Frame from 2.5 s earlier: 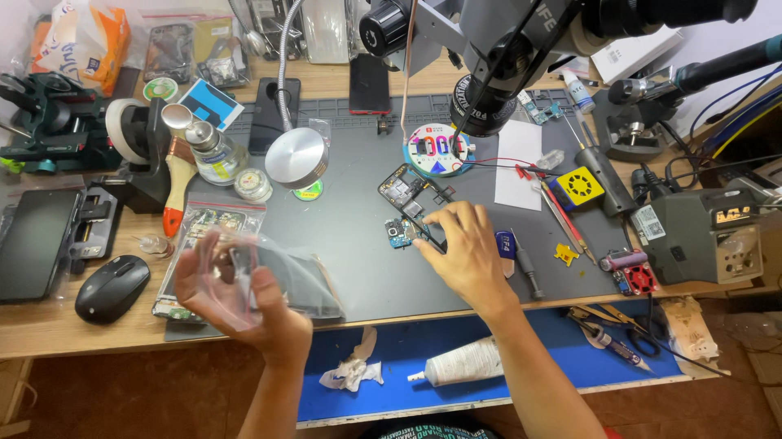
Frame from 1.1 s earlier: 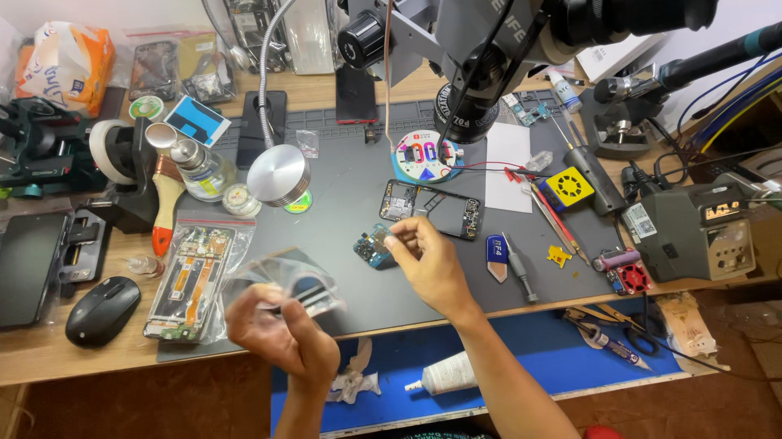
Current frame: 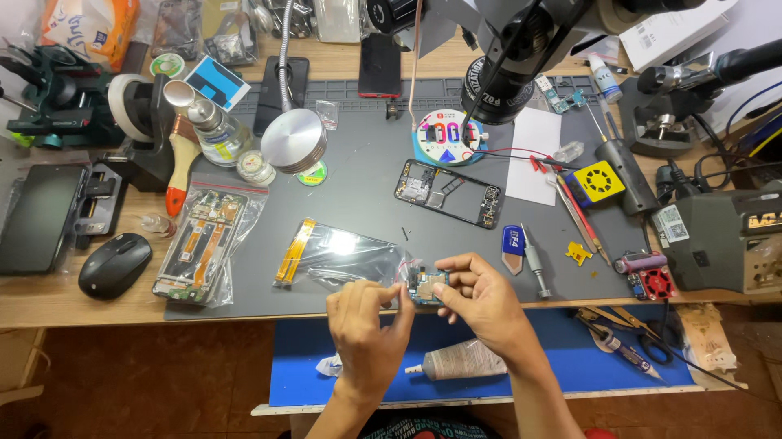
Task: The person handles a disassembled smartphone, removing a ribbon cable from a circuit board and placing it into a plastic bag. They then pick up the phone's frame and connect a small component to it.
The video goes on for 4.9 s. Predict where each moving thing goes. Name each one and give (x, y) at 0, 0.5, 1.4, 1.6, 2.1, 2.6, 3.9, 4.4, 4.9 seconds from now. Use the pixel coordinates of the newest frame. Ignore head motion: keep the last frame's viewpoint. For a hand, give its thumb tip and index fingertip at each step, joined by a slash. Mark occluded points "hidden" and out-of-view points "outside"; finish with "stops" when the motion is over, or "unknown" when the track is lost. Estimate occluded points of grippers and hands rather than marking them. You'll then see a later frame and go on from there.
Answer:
blue circuit board: (428, 287) (398, 288) (377, 277) (373, 275) (373, 275) (373, 275) (373, 275) (373, 275) hidden
black phone frame: (447, 194) (447, 194) (445, 190) (448, 189) (425, 183) (377, 169) stops
left hand: (401, 283)/(396, 297) (397, 275)/(388, 285) (388, 236)/(385, 238) (380, 209)/(382, 199) (379, 182)/(376, 168) (339, 188)/(326, 169) (334, 279)/(334, 267) (350, 285)/(354, 276) (383, 265)/(382, 272)
right hand: (435, 287)/(437, 270) (406, 283)/(400, 279) (438, 213)/(440, 202) (443, 208)/(451, 212) (426, 203)/(434, 205) (411, 202)/(414, 201) (419, 234)/(411, 225) (420, 237)/(415, 243) (402, 295)/(397, 292)

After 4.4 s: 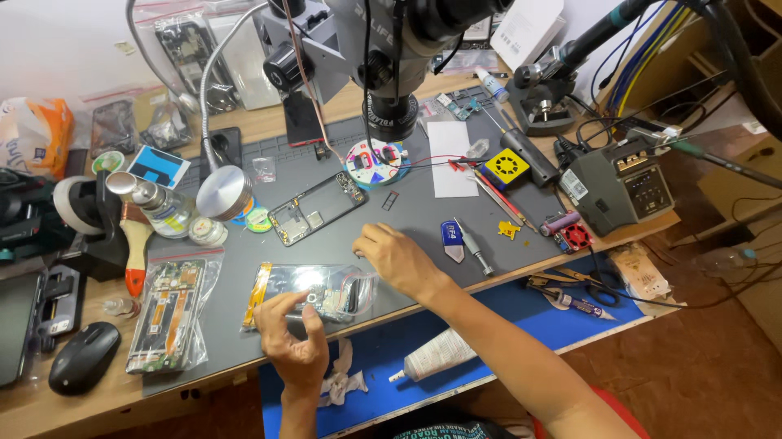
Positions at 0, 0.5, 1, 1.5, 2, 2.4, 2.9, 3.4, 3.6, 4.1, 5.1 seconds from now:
clear zip bag with phone screen: (310, 295) (294, 296) (257, 297) (264, 294) (264, 264) (294, 279) (304, 266) (291, 292) (302, 286) (290, 283) (276, 295)
black phone frame: (318, 207) (318, 207) (318, 207) (318, 207) (318, 207) (318, 207) (318, 207) (307, 204) (308, 212) (312, 239) (247, 276)
left hand: (305, 306)/(307, 297) (330, 279)/(331, 286) (238, 260)/(247, 259) (322, 311)/(224, 265) (279, 290)/(252, 263) (325, 303)/(288, 254) (332, 290)/(295, 239) (316, 319)/(295, 264) (335, 310)/(306, 256) (315, 285)/(255, 245) (175, 297)/(203, 271)
right hand: (367, 251)/(364, 258) (352, 301)/(347, 299) (263, 290)/(267, 277) (224, 256)/(233, 253) (349, 256)/(350, 248) (358, 227)/(363, 228) (341, 226)/(329, 237) (337, 211)/(338, 208) (336, 214)/(341, 213) (348, 252)/(350, 251) (335, 271)/(334, 256)

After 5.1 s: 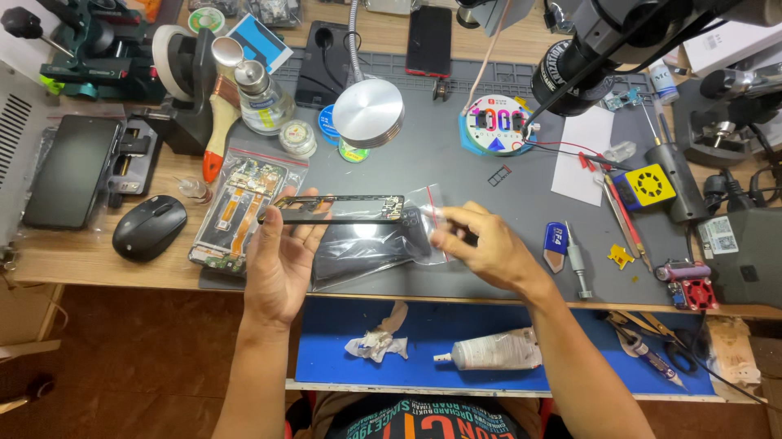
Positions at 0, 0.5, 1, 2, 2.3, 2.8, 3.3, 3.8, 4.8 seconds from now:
clear zip bag with phone screen: (369, 244) (370, 245) (367, 239) (381, 235) (385, 232) (388, 233) (380, 239) stops
black phone frame: (340, 210) (317, 248) (360, 310) (344, 284) (348, 279) (355, 270) (399, 244) (443, 234) (444, 242)
left hand: (268, 210)/(291, 186) (246, 222)/(298, 212) (330, 245)/(345, 251) (287, 220)/(339, 219) (296, 212)/(349, 214) (303, 207)/(352, 207) (348, 212)/(369, 186) (411, 222)/(394, 178) (415, 237)/(402, 180)
right hand: (433, 239)/(431, 220) (418, 243)/(425, 239) (401, 245)/(399, 238) (442, 233)/(424, 209) (458, 239)/(418, 219) (431, 233)/(420, 225) (471, 203)/(458, 194) (469, 207)/(462, 191) (438, 203)/(431, 191)

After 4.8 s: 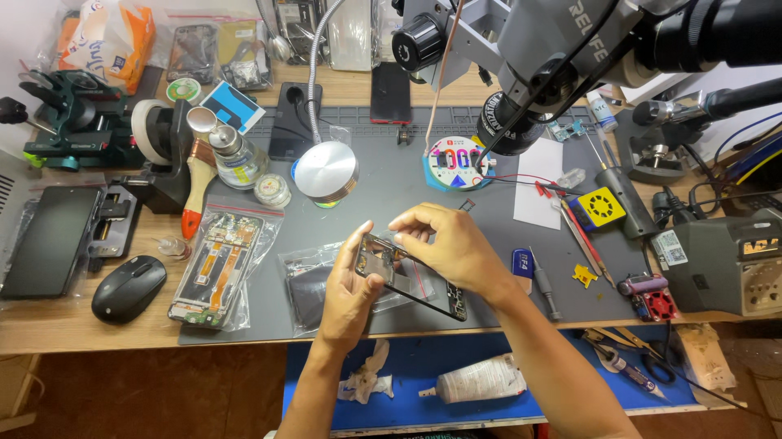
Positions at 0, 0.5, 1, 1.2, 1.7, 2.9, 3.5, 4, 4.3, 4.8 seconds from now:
black phone frame: (411, 277) (407, 280) (408, 284) (408, 283) (409, 283) (371, 250) (376, 250) (404, 240) (384, 275) (386, 255)
small piece of clear tape: hidden hidden hidden hidden hidden hidden hidden hidden (377, 231) (435, 218)
left hand: (379, 275)/(367, 222) (375, 276)/(368, 224) (369, 276)/(362, 224) (380, 275)/(371, 224) (381, 275)/(368, 229) (330, 243)/(310, 215) (346, 252)/(318, 223) (367, 246)/(352, 227) (352, 257)/(354, 230) (353, 235)/(361, 209)
right hand: (401, 240)/(393, 230) (392, 253)/(382, 239) (389, 249)/(381, 242) (388, 249)/(384, 246) (386, 246)/(384, 244) (132, 164)/(158, 167) (133, 189)/(145, 189) (131, 232)/(146, 213) (363, 264)/(367, 237) (434, 251)/(432, 227)

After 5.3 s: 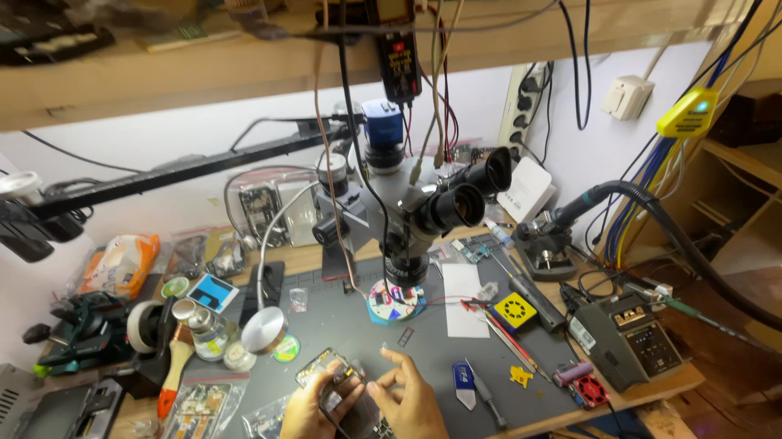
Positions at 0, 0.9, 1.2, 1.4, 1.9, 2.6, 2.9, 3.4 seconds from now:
black phone frame: (345, 399) (338, 412) (340, 416) (342, 419) (340, 427) (348, 433) (351, 429) (342, 415)
small piece of clear tape: (385, 349) (378, 370) (368, 366) (362, 371) (357, 380) hidden hidden hidden
left hand: (331, 370)/(340, 366) (349, 373)/(345, 372) (350, 378)/(346, 379) (356, 378)/(352, 380) (358, 387)/(356, 389) (358, 396)/(361, 403) (363, 390)/(360, 397) (342, 376)/(336, 370)
right hand: (373, 386)/(383, 354) (382, 374)/(379, 374) (370, 364)/(367, 367) (364, 369)/(363, 369) (358, 381)/(359, 379) (362, 389)/(359, 387) (364, 382)/(347, 389) (370, 372)/(362, 364)

